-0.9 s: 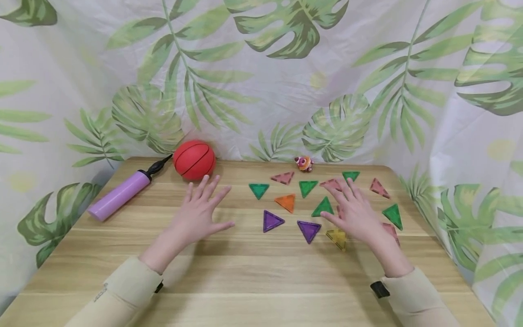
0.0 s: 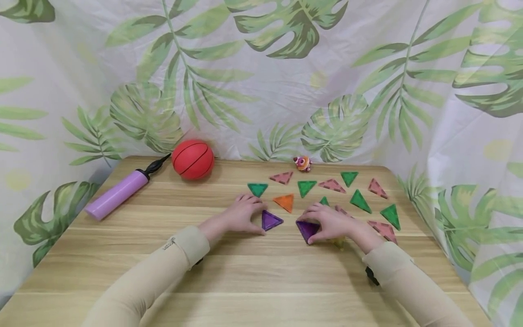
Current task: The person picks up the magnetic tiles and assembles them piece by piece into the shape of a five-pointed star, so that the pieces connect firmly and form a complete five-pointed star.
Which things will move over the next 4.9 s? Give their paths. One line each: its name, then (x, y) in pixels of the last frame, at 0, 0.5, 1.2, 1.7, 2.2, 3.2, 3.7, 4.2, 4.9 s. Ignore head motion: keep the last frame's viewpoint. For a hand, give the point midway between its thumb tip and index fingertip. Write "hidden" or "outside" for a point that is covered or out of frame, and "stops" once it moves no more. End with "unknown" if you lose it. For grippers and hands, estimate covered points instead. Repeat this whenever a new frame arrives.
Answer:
purple triangle tile: (270, 221) (262, 224) (251, 227) (251, 227) (247, 227) stops
purple triangle tile: (306, 230) (301, 228) (275, 223) (264, 221) (260, 221) stops
orange triangle tile: (285, 202) (285, 202) (285, 202) (285, 202) (285, 202) (284, 201) (283, 212) (276, 226) (270, 228)
left hand: (258, 218) (250, 222) (238, 223) (238, 224) (233, 224) (237, 221) stops
right hand: (292, 230) (287, 227) (262, 222) (251, 221) (263, 210) (276, 203) (276, 210) (270, 224) (265, 222)

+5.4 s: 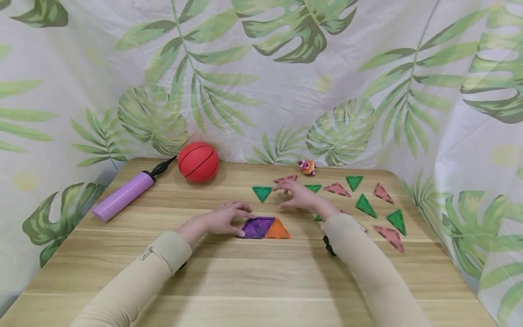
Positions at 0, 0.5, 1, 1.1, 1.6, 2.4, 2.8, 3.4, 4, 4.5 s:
purple triangle tile: (263, 224) (262, 224) (263, 224) (263, 224) (263, 224) (261, 219) (261, 215) stops
orange triangle tile: (277, 231) (277, 231) (277, 230) (276, 230) (276, 230) (275, 229) (273, 214) (274, 213) (275, 216) (275, 219)
teal triangle tile: (262, 193) (261, 192) (264, 193) (267, 191) (273, 187) (274, 217) (264, 236) (252, 242) (250, 236) (251, 237)
right hand: (266, 198) (258, 189) (257, 191) (259, 190) (270, 185) (272, 213) (261, 230) (248, 236) (251, 229) (281, 218)

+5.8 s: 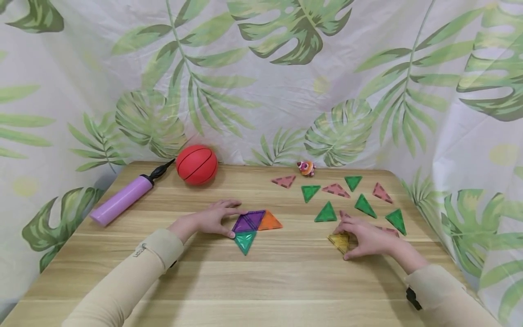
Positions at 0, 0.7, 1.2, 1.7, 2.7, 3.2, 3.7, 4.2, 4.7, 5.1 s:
purple triangle tile: (244, 224) (242, 225) (242, 224) (242, 224) (224, 223) (213, 220) stops
purple triangle tile: (256, 217) (254, 217) (254, 217) (254, 217) (236, 217) (226, 214) stops
orange triangle tile: (270, 223) (268, 222) (267, 221) (266, 221) (251, 220) (240, 219) stops
teal triangle tile: (244, 241) (241, 241) (240, 239) (242, 240) (223, 240) (212, 238) stops
yellow triangle tile: (340, 242) (299, 238) (279, 238) (272, 239) (252, 235) (240, 233) stops
green triangle tile: (326, 214) (326, 214) (326, 214) (326, 214) (324, 213) (326, 214) (315, 216) (297, 218) (293, 219) (281, 221)
left hand: (232, 223) (232, 223) (232, 222) (235, 222) (216, 221) (207, 215) (221, 219) stops
right hand: (327, 244) (289, 240) (267, 242) (261, 242) (304, 212) (315, 210) (305, 215) (288, 218) (291, 214) (278, 220)

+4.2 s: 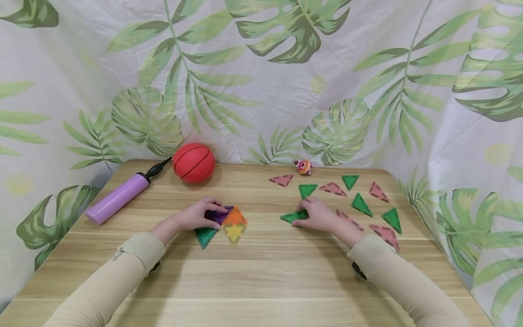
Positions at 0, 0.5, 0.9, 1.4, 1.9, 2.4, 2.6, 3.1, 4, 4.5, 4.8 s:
green triangle tile: (294, 217) (291, 218) (278, 219) (272, 218) (272, 218) (270, 219) (266, 219) stops
pink triangle tile: (346, 218) (346, 218) (346, 218) (346, 218) (346, 221) (342, 220) (336, 219) (328, 219) (311, 218) (300, 216) (288, 213)
left hand: (215, 219) (215, 219) (219, 217) (242, 210) (256, 215) (255, 215) (252, 214) stops
right hand: (286, 217) (288, 213) (276, 218) (282, 213) (326, 213) (330, 218) (326, 218) (321, 217) (302, 218) (288, 215) (277, 213)

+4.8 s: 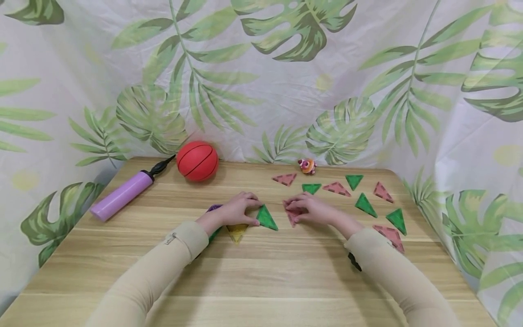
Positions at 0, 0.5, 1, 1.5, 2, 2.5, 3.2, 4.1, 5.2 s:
green triangle tile: (266, 218) (266, 218) (267, 218) (267, 217) (263, 215) (259, 205) (260, 202) stops
pink triangle tile: (292, 213) (277, 214) (277, 213) (277, 213) (274, 209) (268, 200) (270, 197) stops
pink triangle tile: (286, 179) (286, 179) (286, 179) (285, 180) (290, 188) (291, 200) (289, 216) (290, 221) (287, 225)
left hand: (252, 213) (253, 213) (253, 213) (253, 212) (250, 209) (245, 201) (247, 197) (272, 213) (274, 222)
right hand: (280, 212) (266, 212) (271, 201) (279, 191) (284, 198) (288, 209) (285, 226) (305, 193) (301, 196)

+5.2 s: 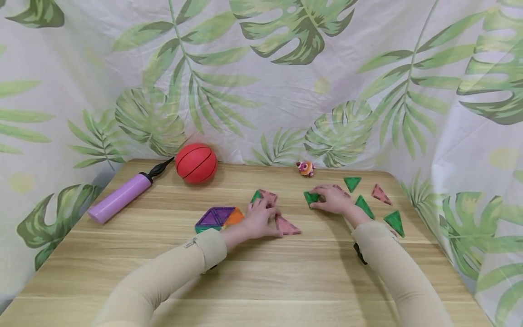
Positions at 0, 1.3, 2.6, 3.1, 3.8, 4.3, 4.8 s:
pink triangle tile: (286, 227) (271, 235) stops
green triangle tile: (311, 197) (302, 217) (285, 227) stops
left hand: (272, 224) (257, 227) stops
right hand: (300, 198) (291, 214) (279, 224) (276, 224) (315, 194) (325, 190) (323, 194)

